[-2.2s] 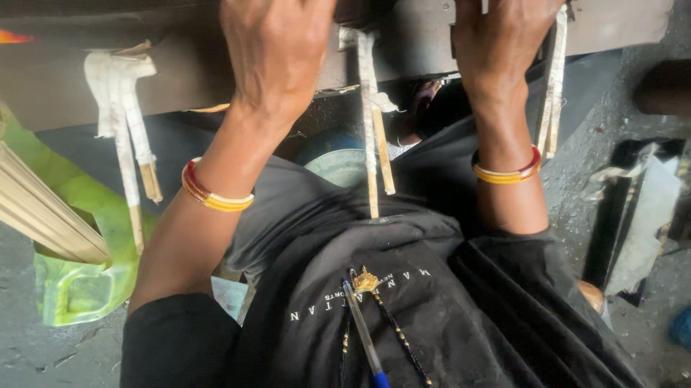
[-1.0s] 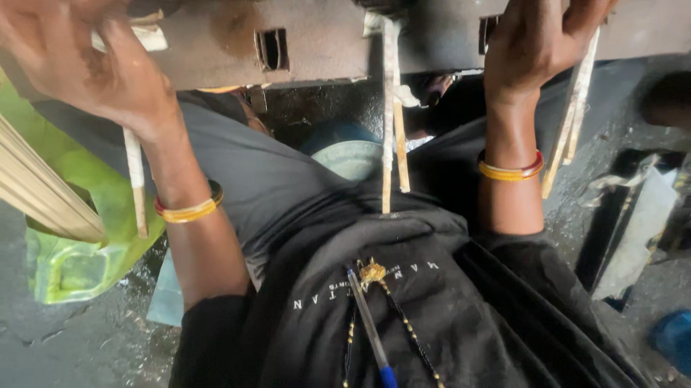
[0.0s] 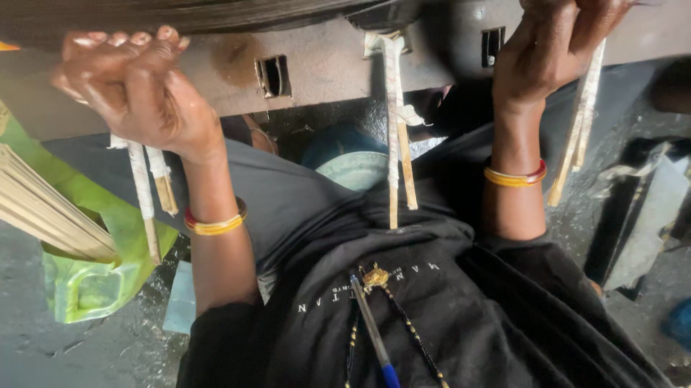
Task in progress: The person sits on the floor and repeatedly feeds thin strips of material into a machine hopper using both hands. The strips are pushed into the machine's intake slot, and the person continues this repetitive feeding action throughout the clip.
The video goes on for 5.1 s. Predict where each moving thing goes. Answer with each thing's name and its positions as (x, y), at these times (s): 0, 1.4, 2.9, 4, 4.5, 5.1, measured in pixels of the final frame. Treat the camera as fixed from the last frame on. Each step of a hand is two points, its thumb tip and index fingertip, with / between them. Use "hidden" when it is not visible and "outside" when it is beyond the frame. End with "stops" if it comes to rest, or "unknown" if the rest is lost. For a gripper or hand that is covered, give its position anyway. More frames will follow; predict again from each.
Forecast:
left hand: (170, 40)/(176, 47) outside (336, 79)/(314, 67) (349, 101)/(346, 95) (349, 107)/(346, 105) (323, 113)/(325, 110)

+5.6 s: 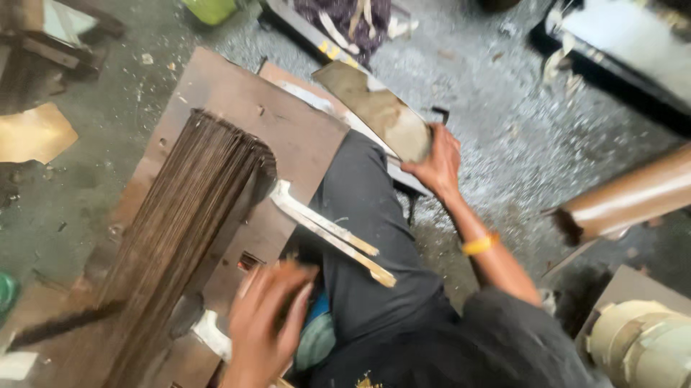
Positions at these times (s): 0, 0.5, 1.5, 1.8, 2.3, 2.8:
notched metal plate with rusty stains: (369, 106) (423, 116) (256, 348) (256, 363) (244, 373) outside
left hand: (304, 291)/(302, 277) (428, 104)/(366, 82) (259, 375)/(242, 337) outside/(222, 359) outside/(211, 381) outside
right hand: (396, 159)/(425, 116) (387, 259)/(448, 211) (318, 302)/(225, 304) (318, 319)/(247, 304) (280, 373)/(238, 330) outside/(223, 369)

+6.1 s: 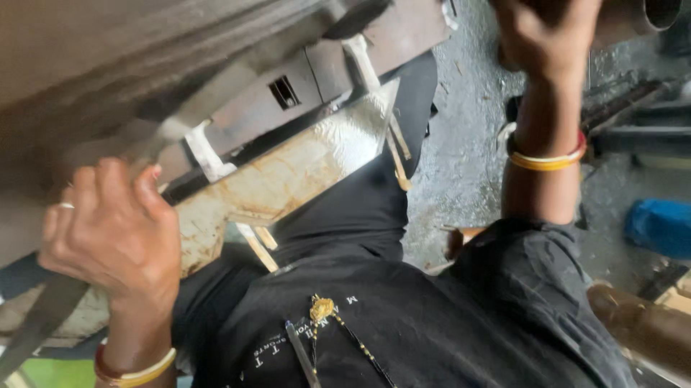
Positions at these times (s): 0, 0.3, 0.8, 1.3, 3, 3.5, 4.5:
long thin dark strip: (178, 124) (174, 132) (186, 136) (179, 130) hidden hidden hidden
small pointed knife: hidden hidden (390, 52) (411, 1) outside hidden hidden
left hand: (151, 180)/(128, 193) (153, 186)/(133, 203) (164, 185)/(144, 193) (160, 175)/(143, 175) (139, 112)/(122, 108) (115, 107)/(93, 91) unknown
right hand: outside (471, 14)/(473, 13) (392, 86)/(398, 85) (424, 15)/(435, 15) outside outside outside

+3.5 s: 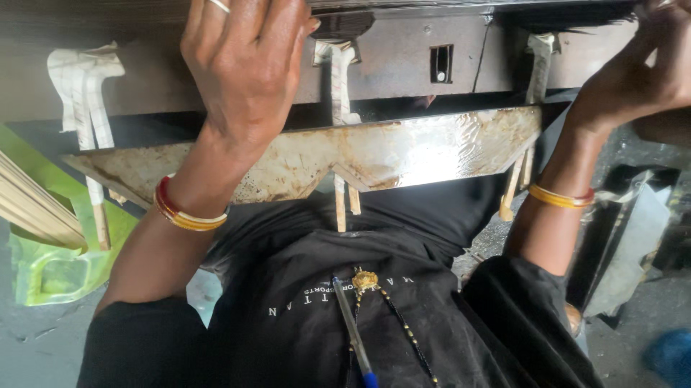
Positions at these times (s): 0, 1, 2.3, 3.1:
right hand: (653, 7)/(644, 15) (654, 1)/(651, 5) (604, 11)/outside (361, 176)/(380, 111)

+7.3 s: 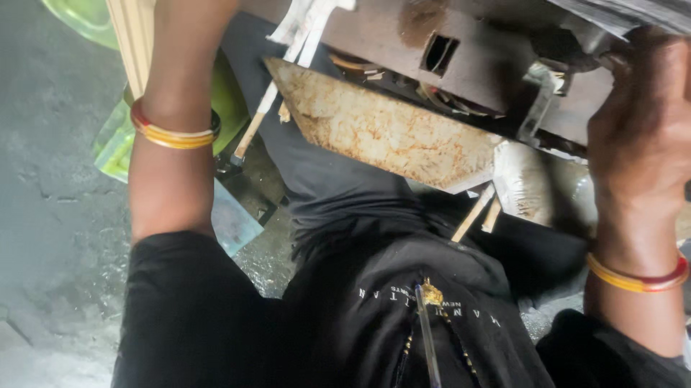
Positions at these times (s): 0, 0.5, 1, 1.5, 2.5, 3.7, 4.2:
long thin dark strip: hidden (552, 42) (543, 48) (537, 43) (554, 53) hidden hidden
right hand: (625, 87)/(624, 68) (602, 71)/(601, 87) (605, 89)/(611, 110) (595, 106)/(611, 117) (591, 99)/(600, 98) unknown

